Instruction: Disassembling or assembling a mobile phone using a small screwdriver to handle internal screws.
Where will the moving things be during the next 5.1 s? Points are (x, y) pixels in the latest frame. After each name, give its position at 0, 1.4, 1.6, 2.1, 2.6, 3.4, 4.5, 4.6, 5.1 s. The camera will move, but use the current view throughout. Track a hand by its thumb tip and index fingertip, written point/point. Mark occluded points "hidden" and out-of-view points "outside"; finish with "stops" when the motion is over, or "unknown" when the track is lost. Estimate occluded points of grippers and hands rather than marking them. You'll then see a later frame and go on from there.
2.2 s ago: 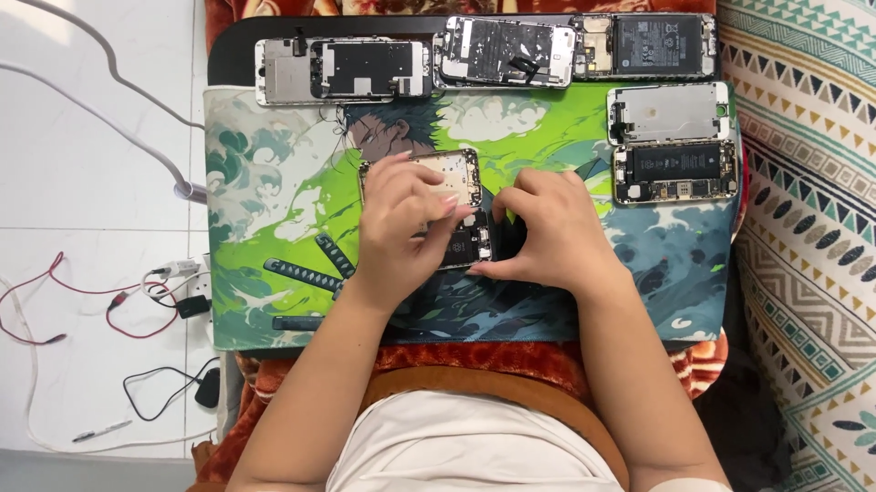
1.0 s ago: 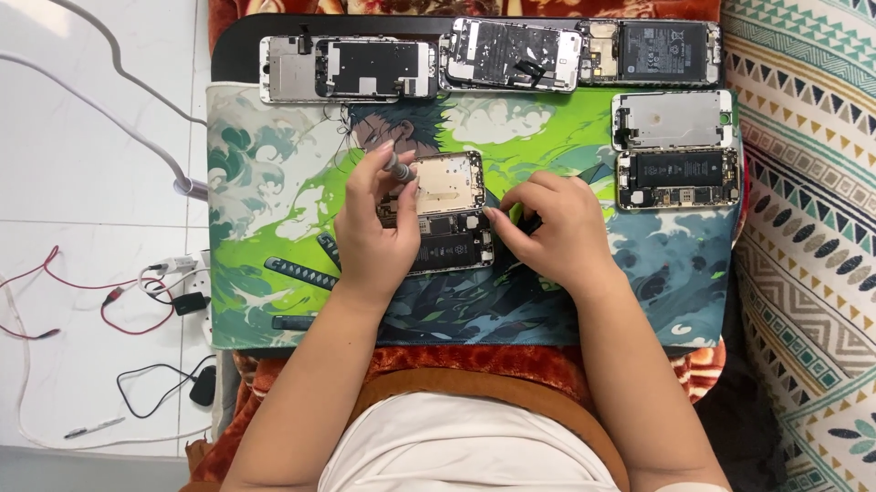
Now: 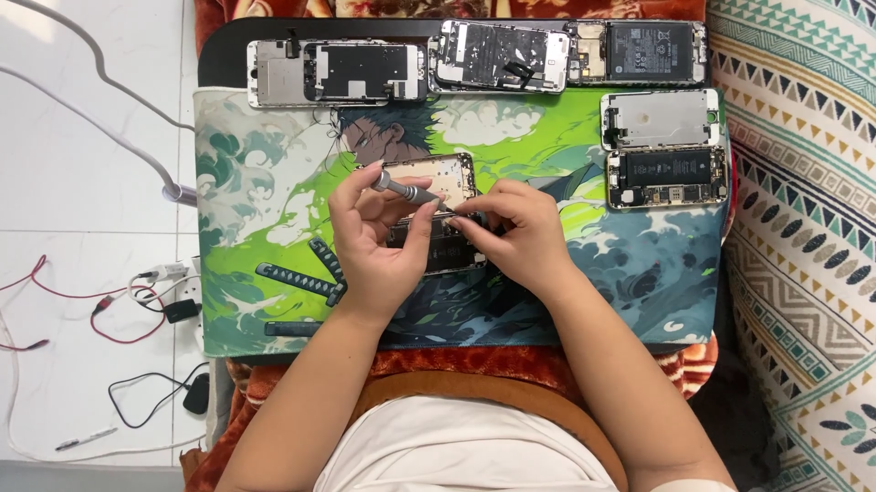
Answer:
small gray precision screwdriver: (409, 191) (407, 194) (408, 195) (371, 188) (389, 205) (392, 207) (455, 231) (455, 231) hidden
left hand: (431, 206)/(373, 167) (432, 209)/(374, 171) (432, 208)/(376, 172) (388, 197)/(323, 160) (406, 215)/(369, 181) (408, 217)/(374, 184) (464, 239)/(453, 211) (464, 240)/(453, 212) (475, 248)/(478, 225)
right hand: (460, 216)/(457, 209) (464, 219)/(461, 212) (462, 220)/(461, 213) (477, 252)/(493, 205) (467, 269)/(485, 220) stops

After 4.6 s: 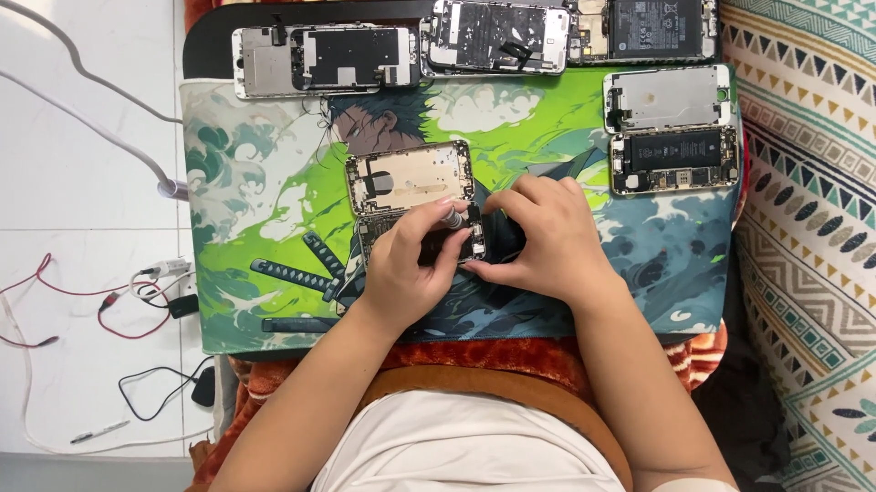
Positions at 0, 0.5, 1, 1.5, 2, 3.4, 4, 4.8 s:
small gray precision screwdriver: (453, 220) hidden hidden hidden (370, 158) (394, 175) (422, 193) (431, 196)
left hand: (464, 229)/(450, 199) (475, 237)/(477, 214) (505, 244)/(498, 236) (493, 244)/(504, 213) (388, 170)/(342, 133) (409, 186)/(373, 152) (441, 208)/(407, 172) (442, 200)/(418, 166)
right hand: (470, 262)/(484, 209) (473, 263)/(485, 212) (484, 252)/(487, 213) (471, 259)/(491, 210) (464, 262)/(483, 209) (472, 237)/(485, 213) (466, 214)/(468, 212) (465, 222)/(468, 196)

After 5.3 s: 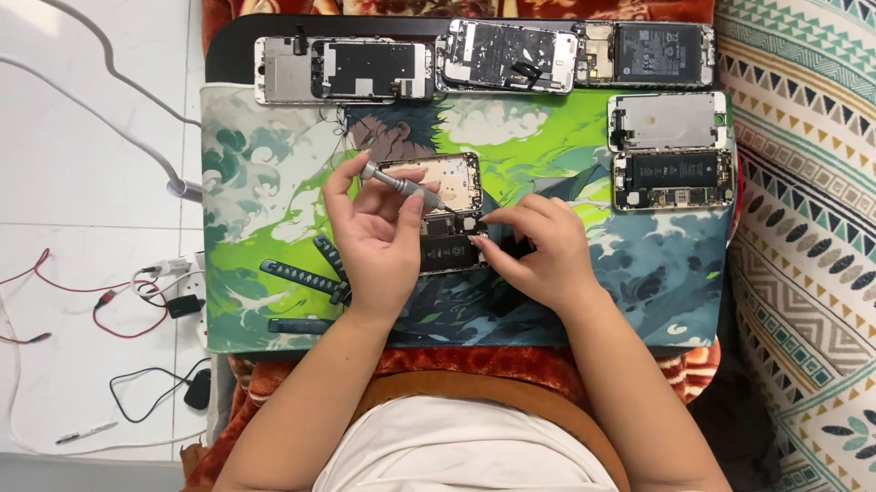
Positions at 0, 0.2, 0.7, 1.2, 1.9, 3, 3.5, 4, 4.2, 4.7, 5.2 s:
small gray precision screwdriver: (405, 187) (420, 195) (437, 202) (397, 186) (408, 209) (407, 248) (389, 245) (409, 198) (417, 179) (450, 169) (445, 183)
left hand: (416, 195)/(364, 156) (437, 207)/(385, 166) (447, 214)/(407, 173) (403, 192)/(352, 151) (419, 218)/(395, 187) (454, 217)/(441, 223) (421, 205)/(434, 212) (443, 218)/(449, 183) (426, 193)/(400, 143) (453, 183)/(452, 135) (467, 199)/(413, 147)
right hand: (479, 234)/(484, 218) (477, 234)/(479, 223) (478, 232)/(475, 227) (512, 209)/(514, 226) (471, 278)/(494, 226) (468, 271)/(495, 226) (469, 269)/(495, 224) (467, 271)/(493, 225) (465, 273)/(493, 225) (472, 260)/(495, 226) (481, 219)/(485, 210)

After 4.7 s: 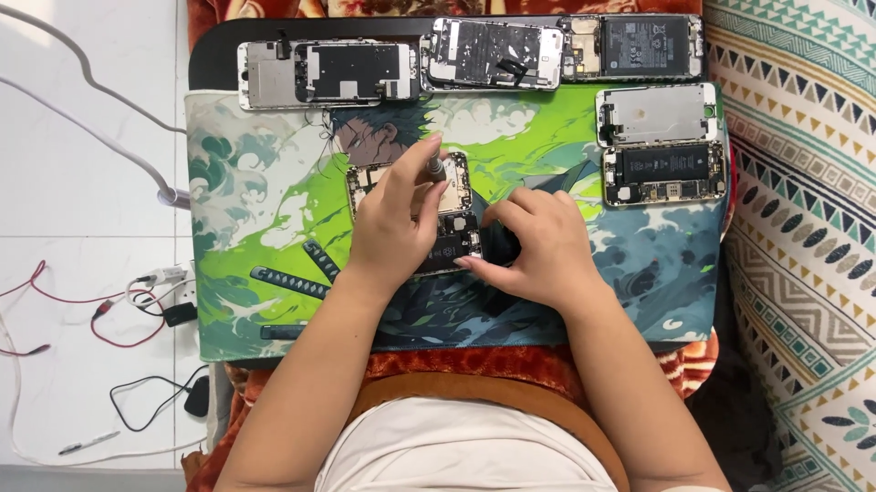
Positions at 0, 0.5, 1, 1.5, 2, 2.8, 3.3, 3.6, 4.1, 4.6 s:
small gray precision screwdriver: (435, 169) (430, 183) (442, 188) (451, 201) (450, 199) (422, 189) (418, 197) (442, 252) (449, 258) hidden
left hand: (439, 183)/(435, 135) (453, 199)/(396, 148) (455, 205)/(410, 154) (464, 214)/(452, 168) (470, 214)/(448, 167) (445, 206)/(392, 155) (441, 213)/(391, 166) (454, 263)/(442, 228) (457, 266)/(457, 237) (461, 268)/(468, 247)
right hand: (461, 259)/(484, 225) (469, 218)/(473, 209) (470, 217)/(471, 208) (473, 211)/(476, 209) (465, 223)/(471, 203) (466, 217)/(465, 212) (469, 244)/(475, 210) (457, 281)/(477, 235) (445, 279)/(478, 244) (443, 276)/(480, 243)

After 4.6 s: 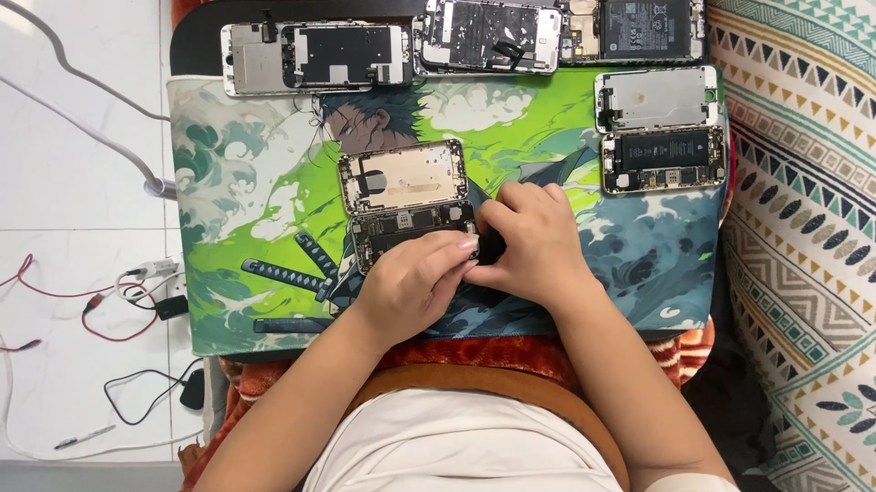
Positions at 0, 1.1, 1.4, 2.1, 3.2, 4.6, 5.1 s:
left hand: (469, 257)/(477, 235) (474, 253)/(489, 235) (474, 254)/(484, 233) (484, 260)/(491, 232) (466, 252)/(477, 239) (494, 273)/(521, 265) (482, 268)/(501, 256)
right hand: (450, 264)/(487, 230) (464, 251)/(487, 226) (464, 252)/(489, 227) (453, 255)/(487, 224) (462, 251)/(486, 226) (499, 234)/(494, 217) (494, 236)/(493, 217)

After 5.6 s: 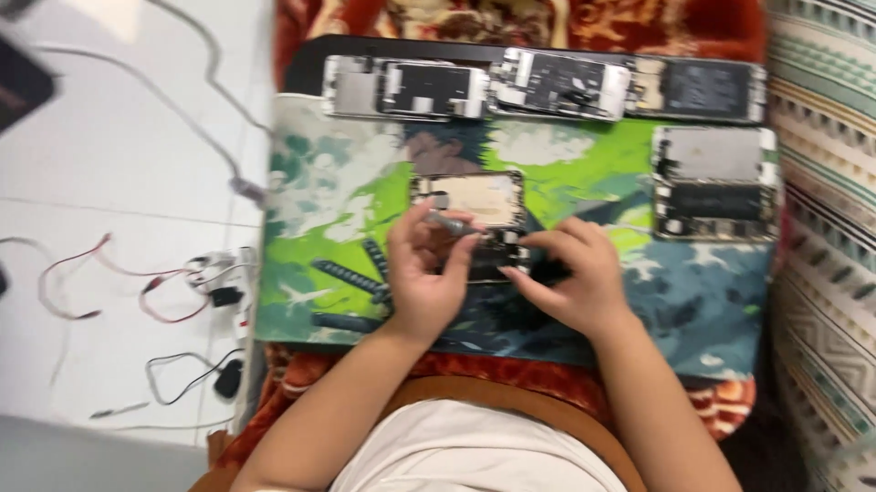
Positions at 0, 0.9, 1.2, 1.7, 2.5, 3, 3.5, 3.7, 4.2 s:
small gray precision screwdriver: (452, 225) (469, 235) (471, 239) (511, 271) hidden hidden hidden hidden (527, 282)
left hand: (471, 240)/(422, 201) (490, 249)/(451, 213) (489, 251)/(453, 216) (520, 281)/(523, 251) (545, 296)/(550, 280) (541, 289)/(535, 295) (532, 298)/(560, 305) (551, 295)/(551, 295) (547, 294)/(562, 293)
right hand: (507, 268)/(523, 244) (505, 256)/(504, 252) (500, 265)/(506, 241) (499, 290)/(532, 266) (508, 282)/(534, 264) (516, 285)/(541, 267) (541, 267)/(544, 257) (532, 276)/(544, 258) (529, 267)/(538, 259)

